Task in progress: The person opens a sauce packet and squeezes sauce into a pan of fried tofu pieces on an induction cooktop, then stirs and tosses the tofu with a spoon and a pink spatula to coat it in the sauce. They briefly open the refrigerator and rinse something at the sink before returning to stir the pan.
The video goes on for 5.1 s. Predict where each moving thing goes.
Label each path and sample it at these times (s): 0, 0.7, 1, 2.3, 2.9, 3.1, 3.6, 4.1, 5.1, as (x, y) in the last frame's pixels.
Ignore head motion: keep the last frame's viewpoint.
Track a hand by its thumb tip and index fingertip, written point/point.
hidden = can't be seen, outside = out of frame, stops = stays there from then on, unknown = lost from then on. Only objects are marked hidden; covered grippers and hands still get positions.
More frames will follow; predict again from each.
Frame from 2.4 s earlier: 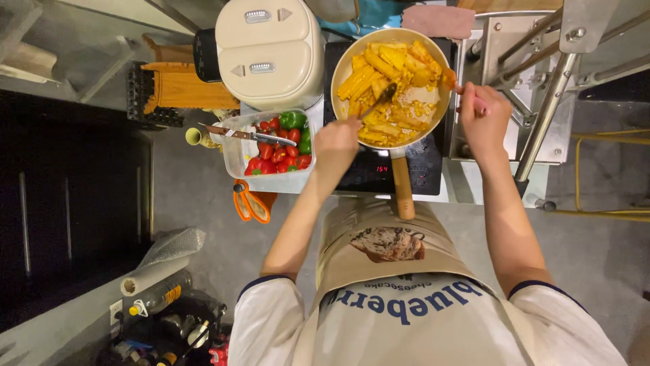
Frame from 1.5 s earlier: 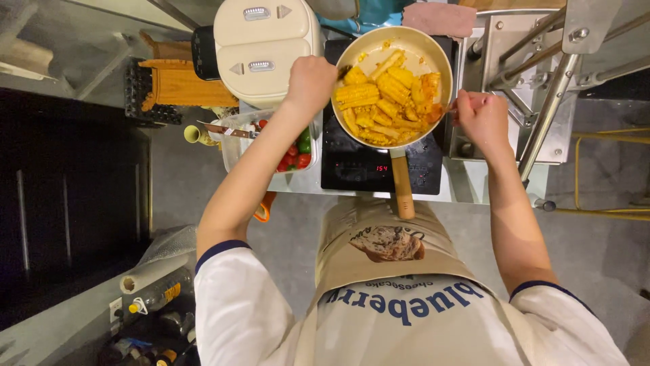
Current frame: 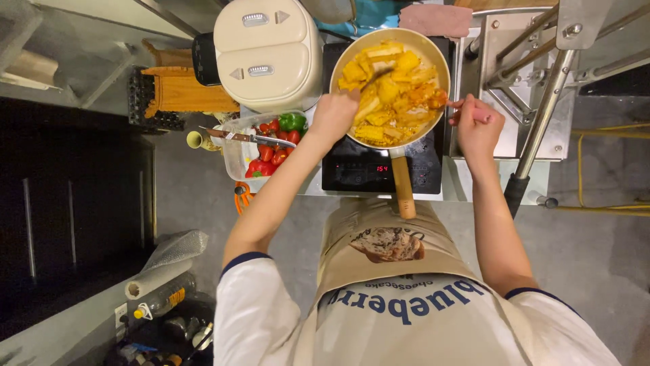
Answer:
metal spoon: (367, 83) (358, 71) (342, 87) (353, 101) (344, 118) (352, 119) (351, 98) (380, 136) (344, 69)
pink spatula: (457, 105) (453, 104) (425, 94) (429, 106) (450, 114) (440, 114) (452, 100) (461, 104) (457, 88)
left hand: (348, 101)/(351, 92) (344, 76)/(335, 77) (331, 89)/(328, 91) (343, 103)/(341, 104) (332, 119)/(327, 120) (343, 120)/(340, 123) (338, 96)/(330, 88) (353, 153)/(358, 141) (328, 76)/(328, 78)
right hand: (467, 95)/(453, 107) (464, 90)/(447, 101) (441, 84)/(429, 95) (431, 90)/(423, 104) (453, 98)/(442, 115) (440, 102)/(426, 112) (453, 88)/(450, 103) (469, 93)/(458, 107) (467, 77)/(450, 88)

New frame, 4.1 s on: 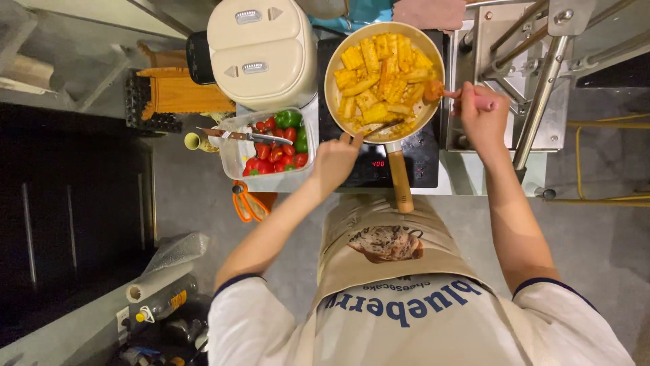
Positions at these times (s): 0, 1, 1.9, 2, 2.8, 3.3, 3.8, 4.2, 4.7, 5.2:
metal spoon: (376, 130) (338, 63) (329, 72) (330, 73) (338, 88) (337, 107) (348, 107) (354, 94) (383, 115) (367, 110)
pink spatula: (456, 96) (452, 80) (442, 102) (443, 105) (423, 107) (444, 103) (430, 96) (442, 103) (431, 108) (415, 119)
left hand: (349, 148)/(354, 136) (322, 71)/(322, 73) (314, 69)/(314, 68) (322, 66)/(322, 65) (328, 90)/(321, 91) (325, 101)/(322, 99) (337, 109)/(335, 112) (338, 118)/(336, 117) (360, 152)/(362, 135) (348, 149)/(349, 135)
right hand: (464, 84)/(453, 99) (461, 68)/(445, 80) (447, 96)/(441, 103) (448, 93)/(442, 104) (432, 96)/(423, 107) (452, 88)/(442, 105) (440, 85)/(428, 99) (457, 91)/(441, 104) (448, 98)/(432, 109) (436, 112)/(426, 118)

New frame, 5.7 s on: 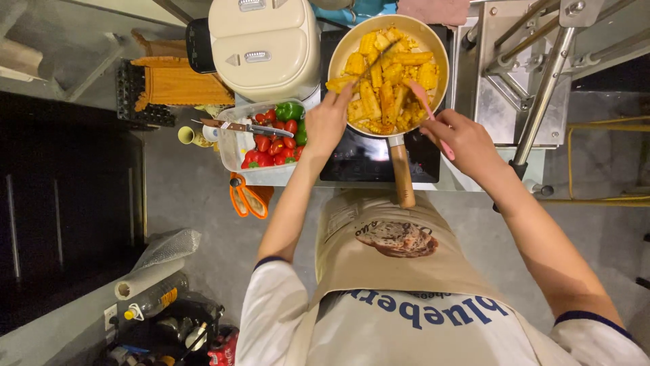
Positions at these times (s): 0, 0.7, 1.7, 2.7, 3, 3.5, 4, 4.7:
metal spoon: (372, 65) (345, 44) (337, 52) (360, 89) (382, 109) (365, 103) (355, 100) (381, 107)
pink spatula: (430, 115) (460, 78) (446, 76) (436, 107) (430, 117) (425, 118) (447, 112) (433, 115)
left hand: (345, 103)/(351, 83) (322, 58)/(324, 55) (322, 64)/(321, 64) (335, 117)/(339, 107) (362, 146)/(363, 131) (343, 135)/(344, 124) (332, 120)/(333, 111) (351, 129)/(359, 115)
right hand: (424, 138)/(422, 127) (462, 68)/(455, 76) (446, 74)/(447, 81) (444, 104)/(434, 105) (444, 111)/(429, 113) (431, 116)/(425, 113) (448, 108)/(448, 108) (443, 101)/(433, 110)

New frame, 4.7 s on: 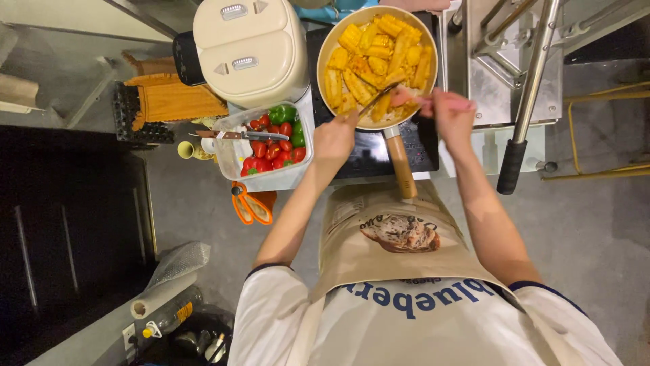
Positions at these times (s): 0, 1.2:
metal spoon: (375, 100) (358, 20)
pink spatula: (429, 102) (448, 56)
left hand: (347, 125)/(354, 110) (335, 18)/(338, 17)
right hand: (437, 87)/(429, 97) (452, 42)/(442, 51)

